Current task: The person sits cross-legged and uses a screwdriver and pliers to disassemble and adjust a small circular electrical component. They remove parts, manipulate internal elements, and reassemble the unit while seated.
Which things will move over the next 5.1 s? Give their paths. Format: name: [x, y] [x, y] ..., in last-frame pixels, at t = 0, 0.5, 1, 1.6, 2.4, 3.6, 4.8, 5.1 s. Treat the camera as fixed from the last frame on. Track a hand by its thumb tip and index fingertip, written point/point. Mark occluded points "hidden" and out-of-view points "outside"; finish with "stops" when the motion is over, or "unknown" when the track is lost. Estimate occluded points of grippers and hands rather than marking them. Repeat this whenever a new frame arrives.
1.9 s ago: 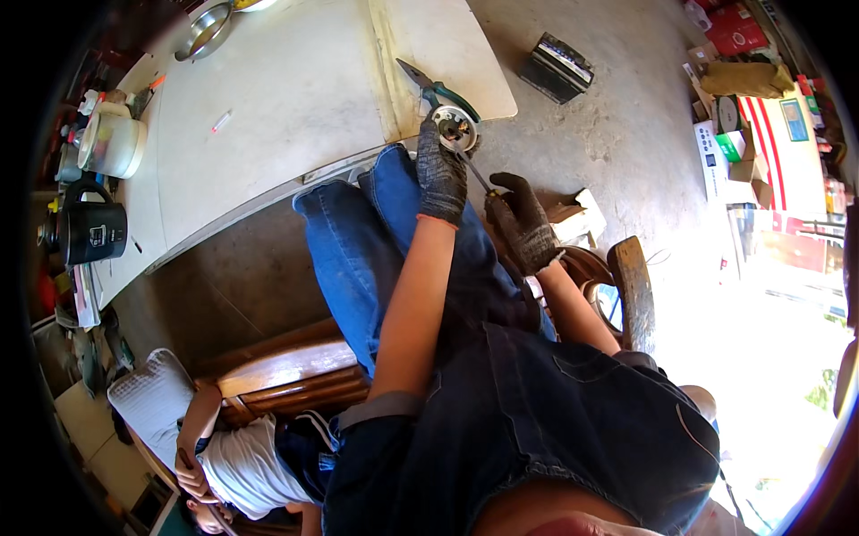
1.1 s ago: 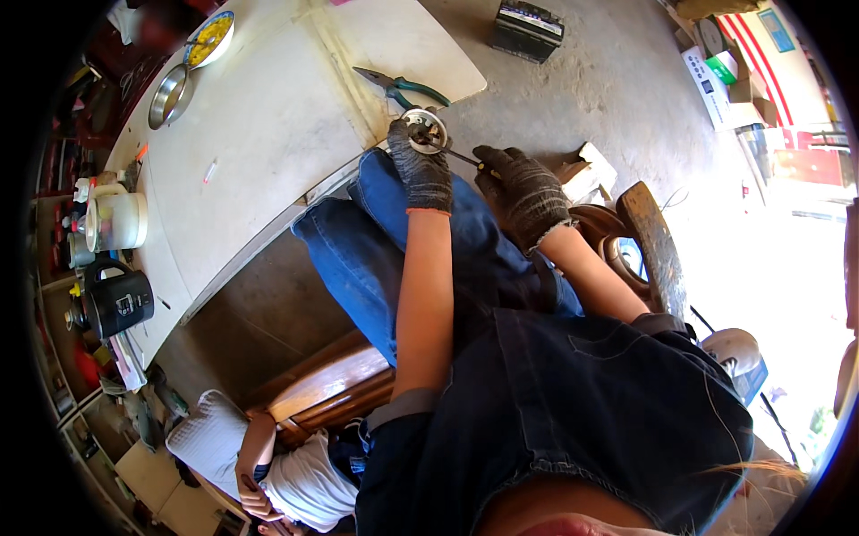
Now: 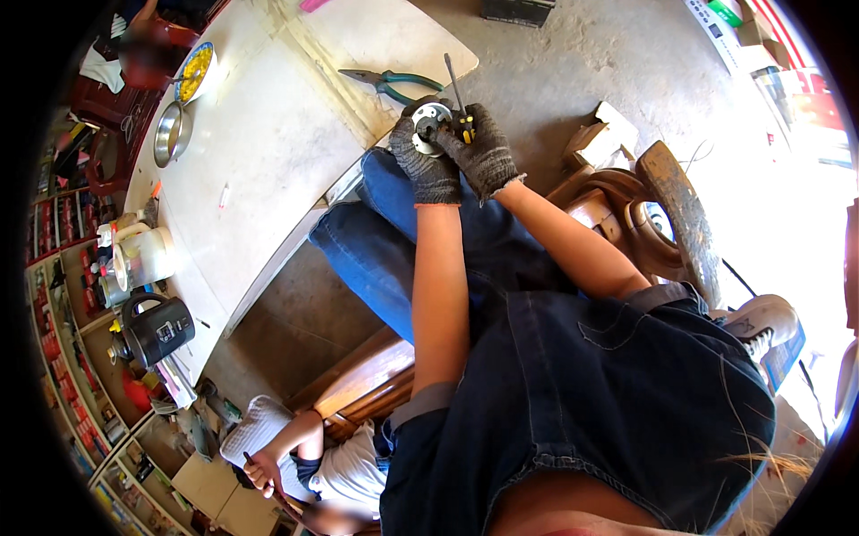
round metal electrical component: [431, 129] [437, 135] [447, 126] [430, 126] [418, 130] [407, 134] stops
yellow and black screwdriver: [464, 117] [471, 121] [488, 123] [478, 155] [464, 161] [447, 171] [469, 90] [435, 60]
left hand: [404, 117]/[425, 101] [409, 117]/[428, 109] [413, 105]/[445, 105] [387, 118]/[419, 104] [382, 120]/[404, 110] [369, 127]/[391, 111] [359, 142]/[396, 108] [360, 138]/[396, 108]
right hand: [430, 137]/[452, 122] [439, 130]/[448, 136] [490, 121]/[477, 129] [495, 183]/[481, 154] [479, 183]/[465, 154] [456, 190]/[447, 163] [475, 109]/[464, 81] [447, 70]/[428, 49]

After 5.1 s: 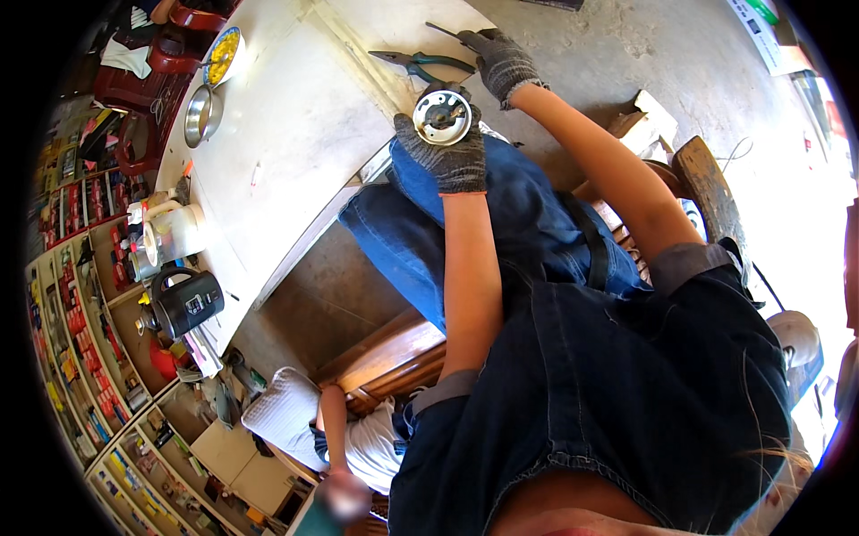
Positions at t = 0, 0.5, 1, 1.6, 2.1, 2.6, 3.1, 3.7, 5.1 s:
round metal electrical component: [442, 118] [440, 118] [439, 114] [425, 118] [462, 108] [468, 110] [457, 118] [448, 118] [444, 116]
yellow and black screwdriver: [467, 42] [484, 49] [484, 162] [464, 161] [522, 130] [533, 118] [524, 144] [491, 164] [483, 154]
left hand: [391, 120]/[427, 90] [396, 117]/[421, 90] [393, 119]/[424, 89] [387, 119]/[405, 96] [420, 106]/[442, 82] [408, 101]/[448, 78] [413, 106]/[443, 88] [414, 101]/[433, 92] [412, 100]/[429, 92]
right hand: [480, 52]/[460, 31] [492, 65]/[489, 37] [495, 182]/[484, 148] [476, 170]/[458, 154] [528, 140]/[514, 124] [542, 125]/[525, 111] [534, 149]/[518, 138] [495, 175]/[488, 156] [488, 155]/[480, 142]

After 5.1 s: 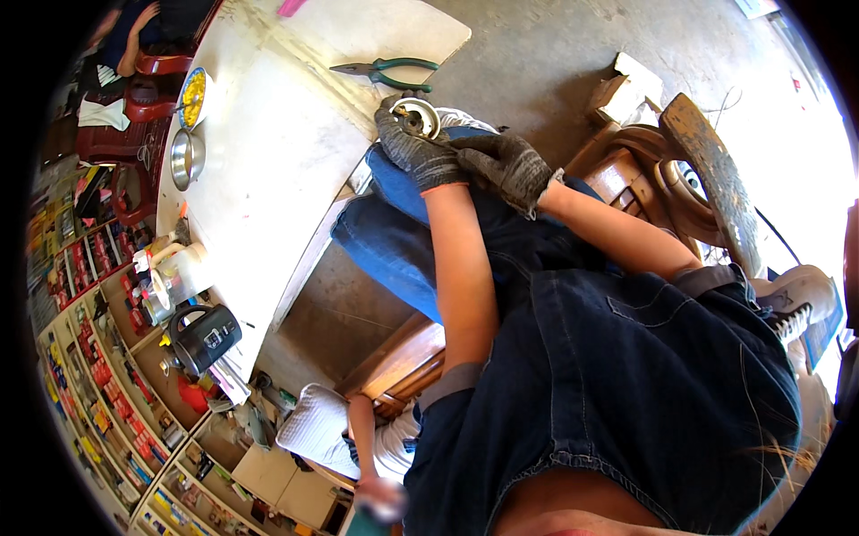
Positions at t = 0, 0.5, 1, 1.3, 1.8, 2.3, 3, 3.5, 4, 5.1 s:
round metal electrical component: [415, 119] [442, 113] [428, 122] [428, 124] [432, 121] [433, 121] [420, 119] [435, 118] stops
yellow and black screwdriver: [458, 151] [504, 105] [488, 130] [486, 140] [489, 138] [483, 147] [472, 146] [497, 124] [489, 126] [476, 154]
left hand: [379, 110]/[395, 98] [386, 106]/[422, 83] [396, 105]/[416, 94] [397, 105]/[416, 96] [401, 103]/[417, 94] [397, 104]/[416, 93] [384, 110]/[405, 92] [406, 99]/[425, 90] stops
right hand: [462, 152]/[452, 140] [515, 114]/[499, 97] [498, 148]/[486, 126] [492, 149]/[485, 140] [484, 146]/[500, 142] [486, 159]/[487, 150] [475, 154]/[463, 133] [503, 134]/[496, 120] [501, 137]/[489, 120] [473, 156]/[473, 171]

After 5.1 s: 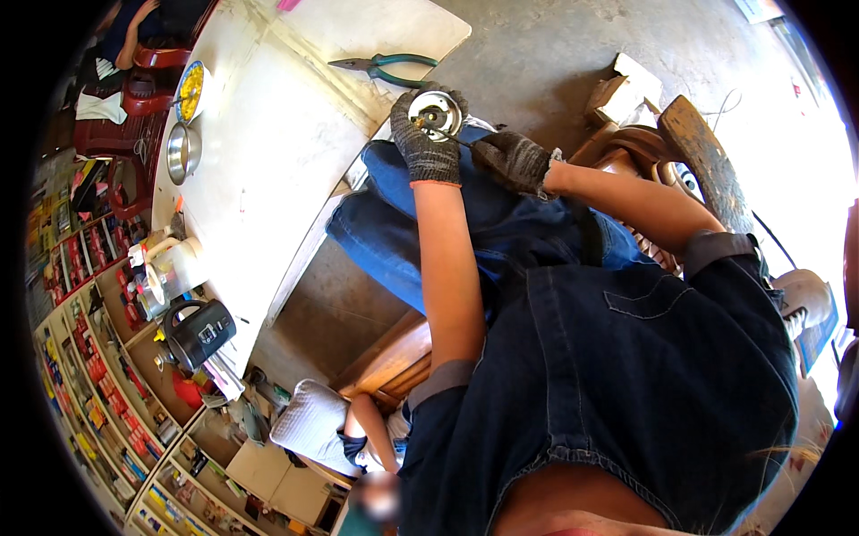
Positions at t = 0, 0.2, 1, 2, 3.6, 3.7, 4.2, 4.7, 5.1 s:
round metal electrical component: [435, 117] [433, 116] [418, 111] [438, 93] [410, 124] [413, 121] [417, 111] [408, 118] [409, 121]
yellow and black screwdriver: [476, 150] [474, 152] [475, 141] [508, 113] [461, 147] [462, 138] [466, 125] [457, 140] [460, 141]
left hand: [406, 94]/[423, 86] [401, 95]/[421, 85] [382, 100]/[405, 84] [397, 96]/[412, 82] [369, 115]/[401, 94] [372, 118]/[394, 93] [378, 102]/[400, 84] [371, 114]/[394, 91] [370, 115]/[396, 91]
right hand: [473, 152]/[473, 167] [476, 139]/[475, 162] [473, 151]/[482, 140] [508, 125]/[503, 102] [463, 145]/[455, 157] [465, 147]/[463, 140] [469, 142]/[465, 121] [449, 149]/[449, 134] [454, 144]/[456, 152]

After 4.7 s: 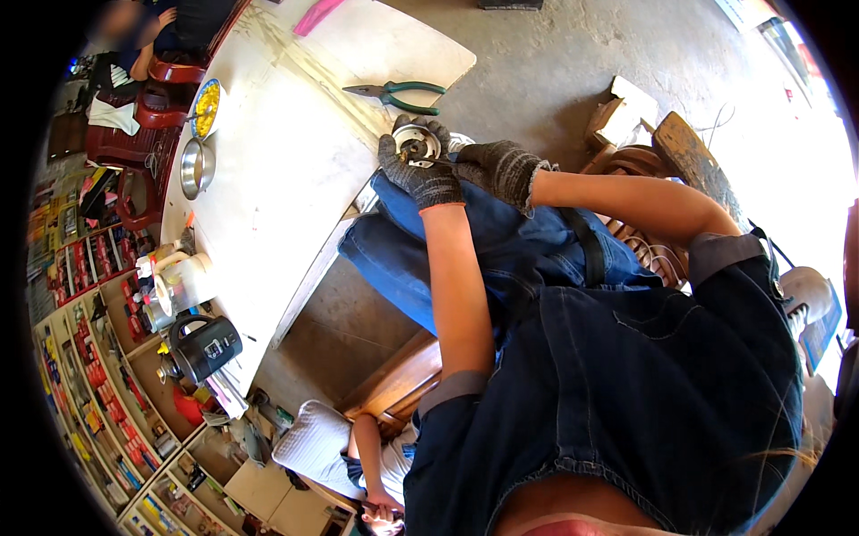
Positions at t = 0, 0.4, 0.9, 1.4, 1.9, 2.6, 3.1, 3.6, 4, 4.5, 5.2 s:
round metal electrical component: [416, 145] [417, 147] [416, 147] [417, 144] [416, 141] [417, 190] [416, 192] [414, 189] [447, 201] [411, 182] [414, 183]
yellow and black screwdriver: [462, 165] [465, 165] [465, 169] [460, 148] [439, 136] [456, 176] [438, 165] [426, 142] [447, 158] [470, 153] [466, 188]
left hand: [381, 140]/[402, 119] [380, 140]/[404, 118] [379, 143]/[403, 116] [381, 138]/[403, 119] [386, 136]/[400, 117] [444, 189]/[424, 165] [441, 187]/[424, 172] [440, 187]/[431, 171] [465, 202]/[450, 172] [437, 193]/[410, 150] [448, 177]/[406, 158]
right hand: [455, 173]/[455, 160] [459, 168]/[462, 176] [468, 176]/[460, 162] [461, 159]/[462, 148] [447, 140]/[448, 132] [478, 179]/[458, 175] [460, 166]/[440, 163] [436, 151]/[420, 150] [433, 153]/[415, 154] [502, 166]/[464, 150] [482, 204]/[446, 178]

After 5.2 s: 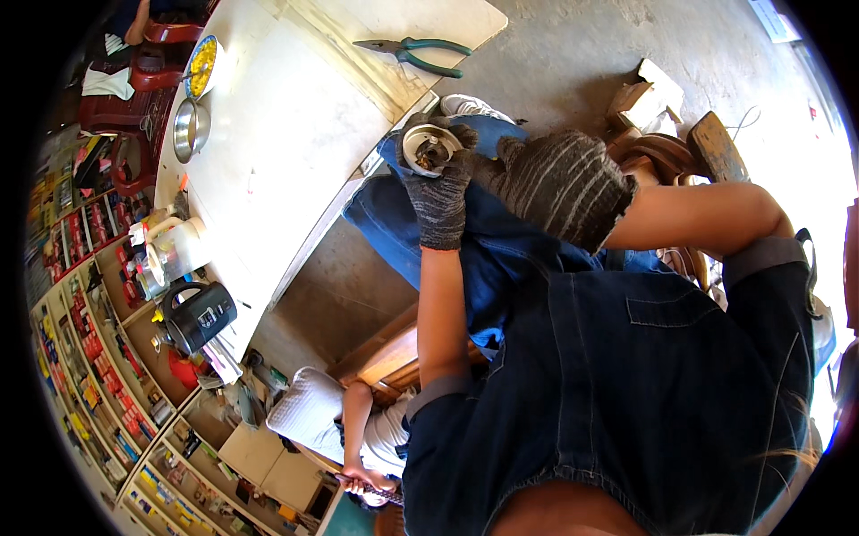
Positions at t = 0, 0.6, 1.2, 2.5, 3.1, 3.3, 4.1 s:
round metal electrical component: [431, 150] [434, 157] [435, 150] [408, 130] [418, 127] [417, 124] [429, 118]
yellow and black screwdriver: [494, 163] [480, 131] [478, 113] [438, 4] stops
green-handled needle-nose pliers: [405, 50] [405, 50] [405, 50] [408, 47] [510, 146] [527, 170] [512, 129]
left hand: [470, 147]/[423, 122] [466, 160]/[435, 128] [469, 156]/[440, 126] [366, 147]/[392, 108] [369, 140]/[395, 100] [369, 136]/[392, 97] [382, 116]/[420, 93]
right hand: [509, 183]/[471, 150] [490, 143]/[468, 138] [488, 127]/[459, 124] [426, 72]/[428, 46] [554, 155]/[521, 150] [561, 188]/[536, 183] [543, 164]/[521, 131]

